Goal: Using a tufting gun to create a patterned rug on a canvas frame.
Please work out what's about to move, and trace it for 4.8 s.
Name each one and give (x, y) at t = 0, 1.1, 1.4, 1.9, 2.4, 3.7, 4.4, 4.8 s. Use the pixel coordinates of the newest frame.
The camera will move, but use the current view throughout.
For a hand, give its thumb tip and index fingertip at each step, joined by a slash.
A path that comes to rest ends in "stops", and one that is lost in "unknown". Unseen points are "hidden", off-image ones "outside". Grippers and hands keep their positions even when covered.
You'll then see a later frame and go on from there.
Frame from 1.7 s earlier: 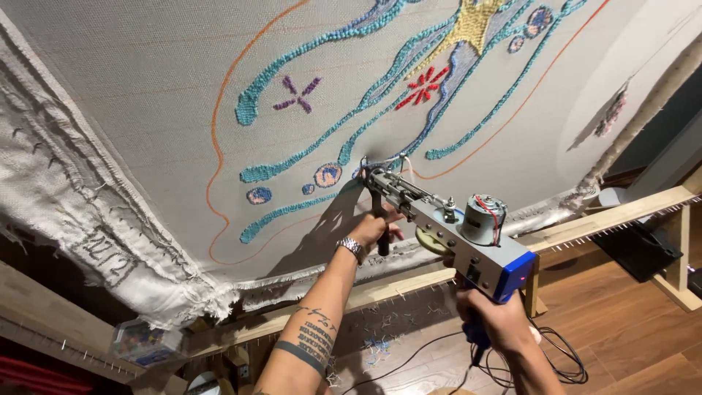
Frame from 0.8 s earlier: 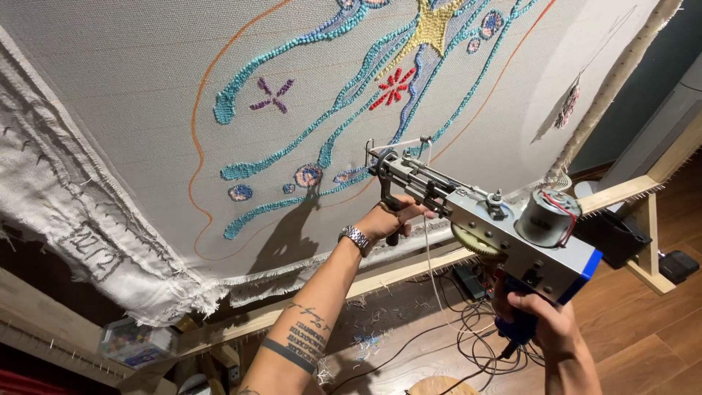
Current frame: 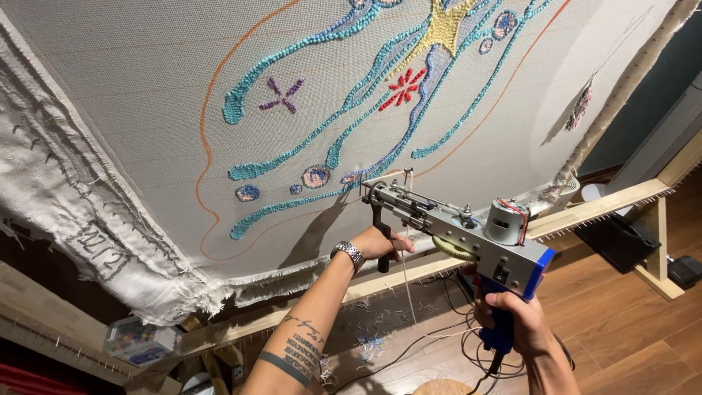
tufting gun with blue handle: (477, 239) (432, 227) (421, 228) (427, 227) (432, 224) (494, 234) (460, 226) (459, 244)
pale pink yarn strand: (407, 280) (407, 280) (407, 280) (407, 280) (407, 280) (407, 280) (451, 283) (535, 206)
left hand: (413, 244)/(412, 252) (390, 215)/(389, 218) (380, 212)/(376, 212) (381, 207)/(379, 208) (384, 204)/(386, 204) (422, 234)/(411, 224) (391, 226)/(385, 230) (381, 235)/(370, 233)
right hand: (491, 298)/(473, 282) (437, 278)/(442, 274) (422, 277)/(427, 281) (427, 273)/(430, 280) (432, 273)/(437, 283) (522, 292)/(509, 279) (468, 313)/(472, 322) (558, 184)/(556, 185)

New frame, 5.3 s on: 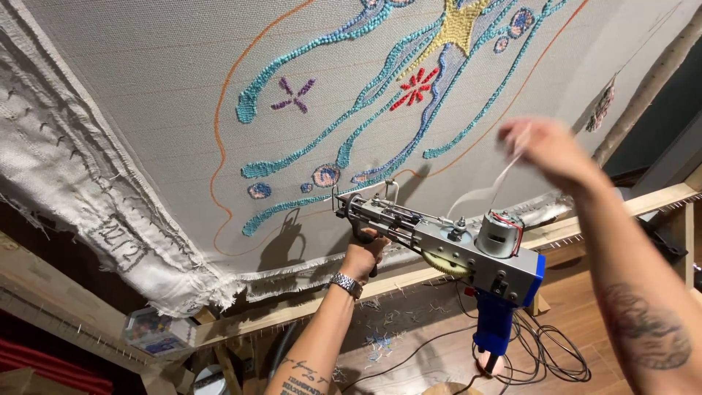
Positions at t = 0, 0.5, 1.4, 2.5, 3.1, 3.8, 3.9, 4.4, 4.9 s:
tufting gun with blue handle: (466, 255) (459, 238) (490, 235) (474, 233) (418, 234) (430, 231) (430, 228) (433, 223) (446, 221)
pale pink yarn strand: (499, 181) (422, 292) stops
left hand: (386, 238)/(379, 236) (384, 235)/(383, 234) (417, 239)/(412, 236) (410, 221)/(399, 232) (379, 210)/(376, 212) (368, 205)/(354, 210) (369, 202)/(355, 209) (369, 197)/(356, 202) (390, 202)/(384, 203)
right hand: (514, 145)/(501, 131) (535, 295)/(484, 265) (494, 276)/(501, 282) (471, 264)/(476, 260) (415, 270)/(421, 238) (416, 266)/(422, 259) (416, 264)/(420, 264) (417, 258)/(427, 247) (436, 259)/(443, 252)

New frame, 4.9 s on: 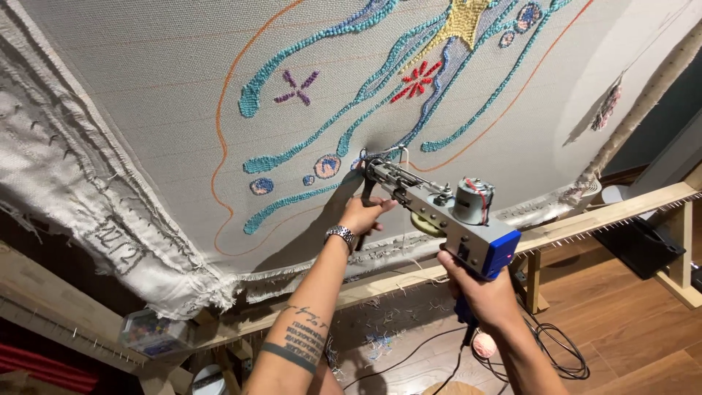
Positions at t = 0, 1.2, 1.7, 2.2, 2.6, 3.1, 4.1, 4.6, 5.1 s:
tufting gun with blue handle: (452, 221) (507, 238) (494, 239) (501, 241) (502, 242) (503, 242) (478, 224) (421, 235) (438, 233)
left hand: (394, 202)/(388, 203) (433, 234)/(432, 240) (422, 238)/(426, 245) (421, 232)/(430, 232) (421, 233)/(430, 232) (420, 243)/(428, 242) (422, 221)/(417, 227) (387, 215)/(380, 209) (384, 211)/(388, 210)
right hand: (444, 258)/(450, 252) (506, 280)/(515, 286) (494, 280)/(508, 291) (499, 290)/(520, 298) (500, 292)/(522, 300) (502, 291)/(524, 303) (477, 274)/(482, 274) (442, 280)/(448, 261) (436, 278)/(447, 264)

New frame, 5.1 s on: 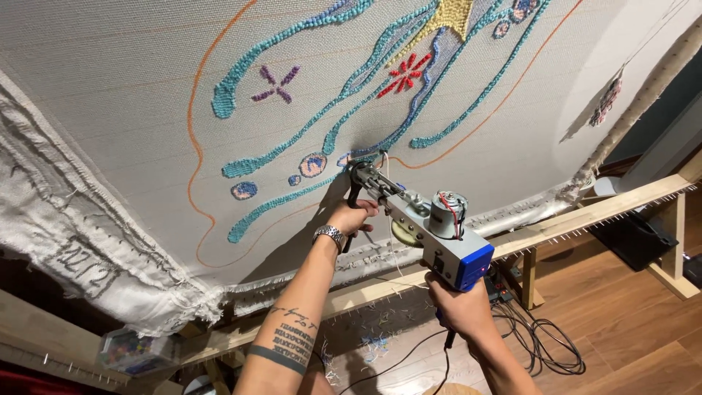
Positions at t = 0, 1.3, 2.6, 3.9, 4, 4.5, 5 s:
tufting gun with blue handle: (432, 233) (486, 234) (490, 237) (433, 229) (440, 226) (443, 224) (454, 223)
left hand: (376, 210)/(380, 208) (416, 217)/(403, 217) (426, 237)/(427, 239) (386, 211)/(383, 208) (388, 209)/(386, 209) (390, 207)/(385, 205) (396, 202)/(394, 202)
right hand: (431, 280)/(441, 264) (491, 288)/(495, 278) (493, 294)/(501, 292) (439, 274)/(444, 260) (439, 274)/(443, 263) (442, 272)/(445, 268) (452, 272)/(455, 264)

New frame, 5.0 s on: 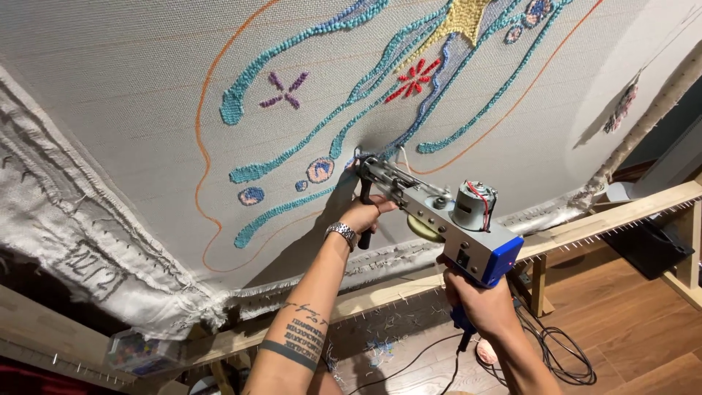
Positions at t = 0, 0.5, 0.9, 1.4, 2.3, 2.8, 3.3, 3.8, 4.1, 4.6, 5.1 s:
tufting gun with blue handle: (454, 226) (490, 232) (521, 246) (559, 240) (419, 246) (443, 256) (442, 248) (462, 244) (480, 244) (500, 262) (496, 254)
pale pink yarn strand: (407, 165) (407, 165) (407, 165) (407, 165) (526, 303) (487, 320) (385, 362) stops
left hand: (396, 205)/(395, 205) (425, 221)/(400, 223) (446, 228)/(448, 235) (457, 218)/(447, 230) (343, 231)/(336, 246) (363, 249)/(354, 252) (366, 248)/(359, 251) (388, 248)/(386, 248) (405, 246)/(400, 243) (415, 238)/(411, 230) (415, 232)/(409, 231)
right hand: (451, 274)/(455, 267) (493, 288)/(501, 290) (525, 304)/(540, 302) (589, 317)/(558, 287) (563, 297)/(563, 304) unknown

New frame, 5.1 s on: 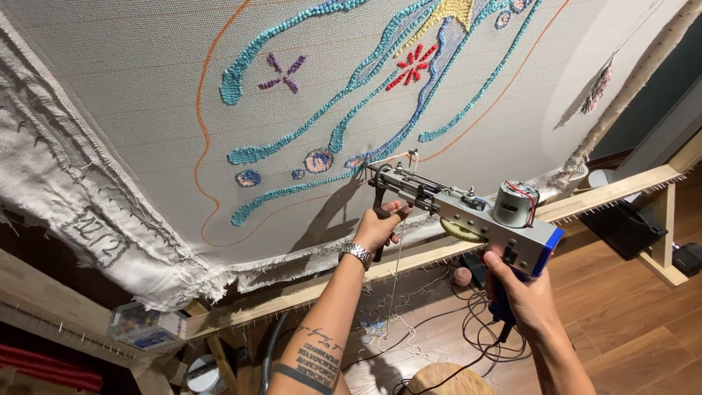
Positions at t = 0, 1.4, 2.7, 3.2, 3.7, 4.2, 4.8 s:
tufting gun with blue handle: (487, 227) (437, 221) (463, 217) (508, 229) (518, 230) (512, 234) (489, 225)
left hand: (409, 208)/(404, 208) (373, 190)/(361, 196) (390, 200)/(393, 196) (427, 212)/(433, 214) (430, 208)/(434, 212) (419, 228)/(427, 229) (406, 232)/(416, 235)
right hand: (488, 256)/(495, 257) (425, 259)/(429, 251) (455, 254)/(465, 245) (501, 272)/(512, 274) (512, 272)/(524, 265) (507, 274)/(517, 278) (485, 263)/(500, 276)

